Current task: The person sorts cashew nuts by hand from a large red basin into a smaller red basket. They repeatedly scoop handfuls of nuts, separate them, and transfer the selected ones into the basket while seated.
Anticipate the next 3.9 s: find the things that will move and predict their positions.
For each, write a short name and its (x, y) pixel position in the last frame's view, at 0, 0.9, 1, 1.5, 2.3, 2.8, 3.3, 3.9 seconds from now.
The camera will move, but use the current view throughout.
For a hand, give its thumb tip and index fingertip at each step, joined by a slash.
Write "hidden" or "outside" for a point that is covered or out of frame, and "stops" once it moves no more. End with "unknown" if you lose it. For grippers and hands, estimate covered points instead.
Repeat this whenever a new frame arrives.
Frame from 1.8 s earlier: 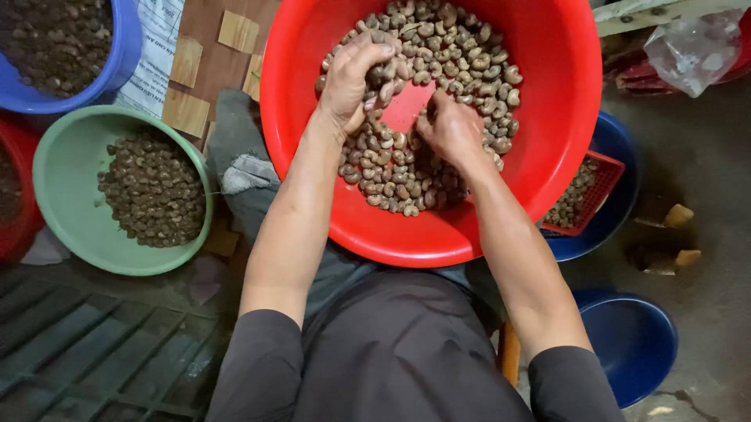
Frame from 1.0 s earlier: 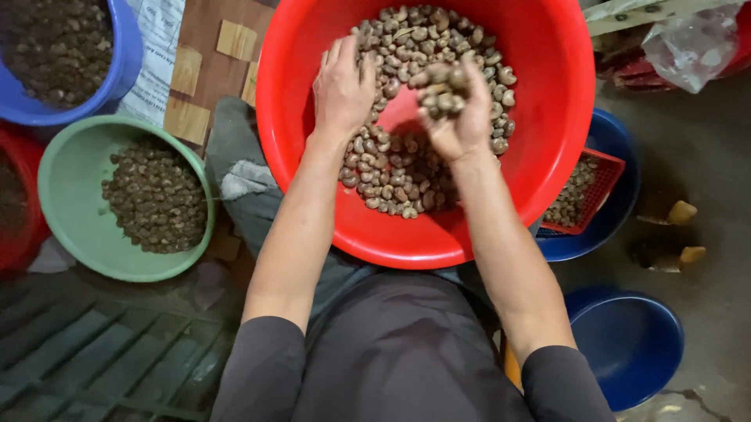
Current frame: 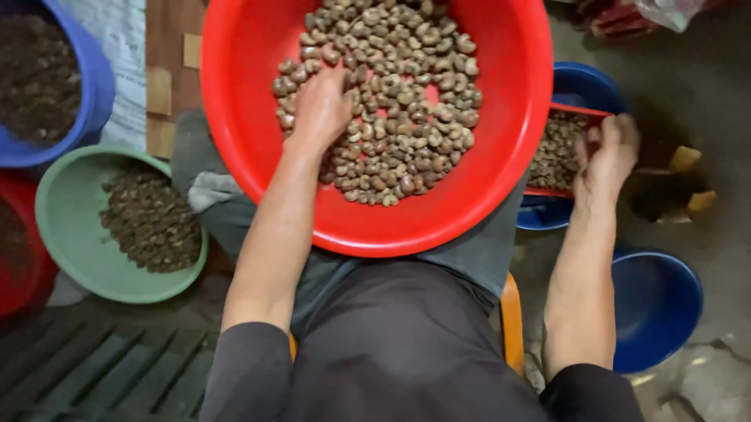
left hand: (342, 98)/(343, 81) (348, 99)/(355, 102) (355, 92)/(357, 87) (354, 113)/(359, 97) (356, 99)/(360, 113) (358, 114)/(356, 111) (320, 54)/(330, 40) (346, 118)/(352, 129)
right hand: (612, 121)/(613, 116) (403, 95)/(403, 84) (407, 76)/(399, 68) (389, 99)/(397, 91) (412, 42)/(402, 51) (380, 115)/(394, 106) (387, 118)/(397, 103) (396, 53)/(404, 71)

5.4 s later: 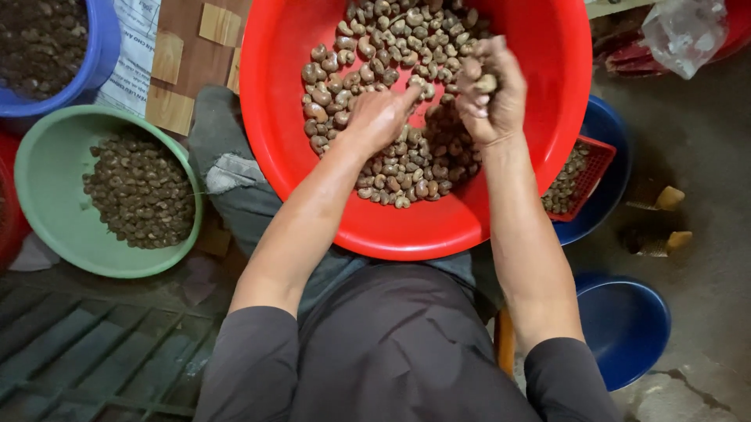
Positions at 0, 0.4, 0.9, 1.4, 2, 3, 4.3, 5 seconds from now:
handful of cashew nuts: (481, 82) (459, 91) (452, 89) (446, 88) (424, 99) (583, 98) hidden hidden
left hand: (394, 107)/(415, 102) (407, 90)/(397, 126) (402, 86)/(392, 117) (389, 51)/(395, 51) (387, 38)/(392, 43) (394, 45)/(395, 44) (381, 83)/(372, 78) (405, 94)/(399, 86)
right hand: (501, 42)/(481, 49) (470, 48)/(458, 47) (426, 97)/(433, 94) (442, 53)/(440, 68) (421, 71)/(417, 84) (617, 77)/(591, 74) (418, 162)/(441, 119) (437, 92)/(435, 84)

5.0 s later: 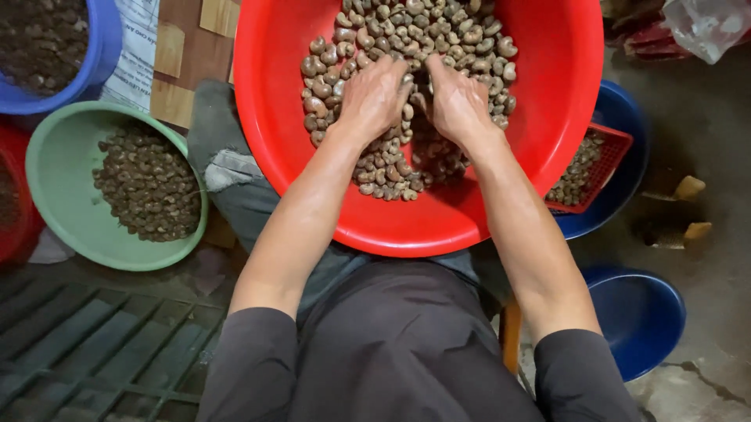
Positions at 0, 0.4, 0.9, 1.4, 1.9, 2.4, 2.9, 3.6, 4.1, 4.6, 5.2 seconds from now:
left hand: (405, 84)/(399, 76) (397, 78)/(400, 76) (396, 51)/(391, 52) (398, 84)/(389, 90) (397, 52)/(388, 42) (387, 81)/(391, 80) (396, 78)/(387, 63) (385, 37)/(389, 34) (378, 94)/(383, 86) (396, 75)/(391, 73) (375, 57)/(375, 58)
right hand: (438, 81)/(435, 73) (447, 72)/(450, 71) (425, 97)/(434, 83) (414, 96)/(421, 91) (417, 107)/(417, 100) (429, 65)/(435, 82) (418, 95)/(431, 92) (396, 100)/(412, 89) (410, 69)/(414, 74) (420, 71)/(422, 75) (407, 71)/(411, 69)

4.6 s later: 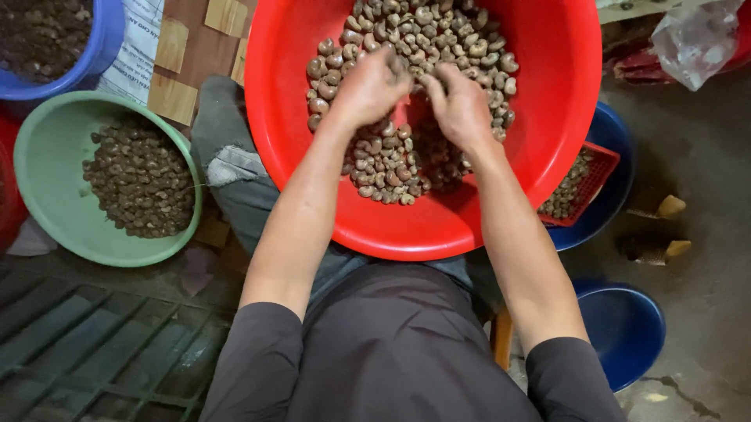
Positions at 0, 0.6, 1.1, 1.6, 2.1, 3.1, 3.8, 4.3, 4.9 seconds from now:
handful of cashew nuts: hidden hidden hidden hidden (425, 94) (600, 190) hidden hidden hidden
left hand: (405, 82)/(399, 80) (385, 63)/(384, 64) (374, 82)/(377, 85) (378, 76)/(377, 83) (423, 59)/(421, 45) (405, 57)/(407, 51) (377, 139)/(374, 118) (368, 120)/(378, 123) (358, 71)/(359, 61)
right hand: (428, 79)/(429, 83) (417, 79)/(420, 77) (436, 55)/(433, 68) (422, 107)/(421, 97) (434, 60)/(410, 63) (629, 182)/(616, 177) (660, 130)/(657, 120) (427, 126)/(419, 113) (448, 69)/(429, 60)

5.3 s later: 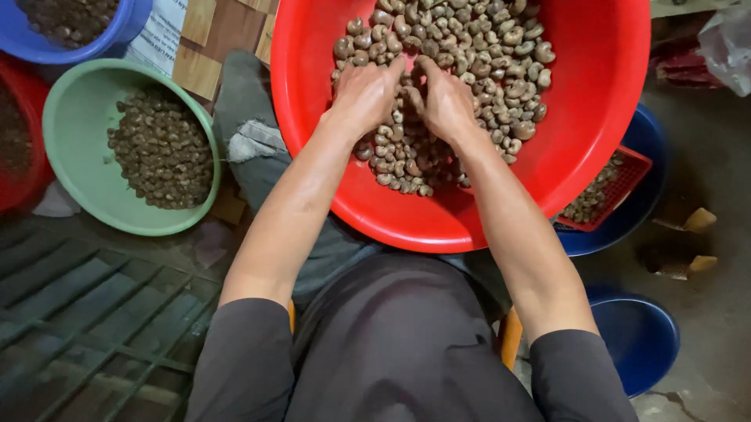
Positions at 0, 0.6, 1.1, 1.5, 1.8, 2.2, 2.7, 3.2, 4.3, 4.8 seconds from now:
left hand: (378, 89)/(396, 76) (403, 74)/(397, 70) (389, 22)/(391, 30) (385, 92)/(396, 90) (399, 95)/(403, 87) (372, 9)/(404, 21) (393, 74)/(387, 72) (418, 41)/(416, 49) (410, 115)/(422, 100) (412, 126)/(412, 108)
right hand: (419, 94)/(425, 60) (460, 41)/(443, 50) (446, 113)/(449, 91) (426, 84)/(434, 101) (444, 72)/(438, 67) (413, 113)/(425, 99) (429, 102)/(430, 97) (420, 110)/(450, 109) (459, 68)/(464, 91) (458, 111)/(461, 96)

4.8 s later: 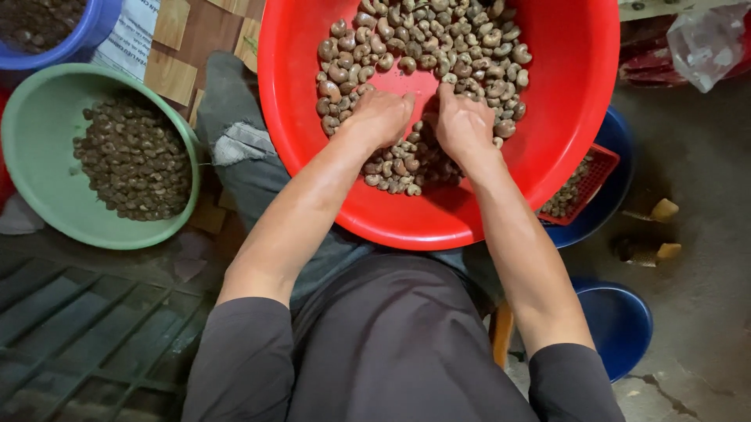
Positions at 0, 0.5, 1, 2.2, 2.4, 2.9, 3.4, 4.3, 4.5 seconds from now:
handful of cashew nuts: hidden hidden hidden (584, 115) (648, 172) hidden hidden hidden hidden
left hand: (400, 126)/(399, 109) (414, 105)/(406, 95) (412, 63)/(413, 64) (387, 19)/(396, 26) (392, 24)/(391, 25) (379, 45)/(377, 31) (377, 51)/(376, 44) (383, 104)/(383, 97) (386, 106)/(390, 100)
right hand: (445, 112)/(448, 98) (440, 101)/(452, 118) (439, 119)/(452, 112) (643, 82)/(599, 77) (700, 165)/(673, 151) (633, 162)/(639, 154) (508, 111)/(533, 62) (446, 100)/(445, 99) (433, 111)/(419, 78)

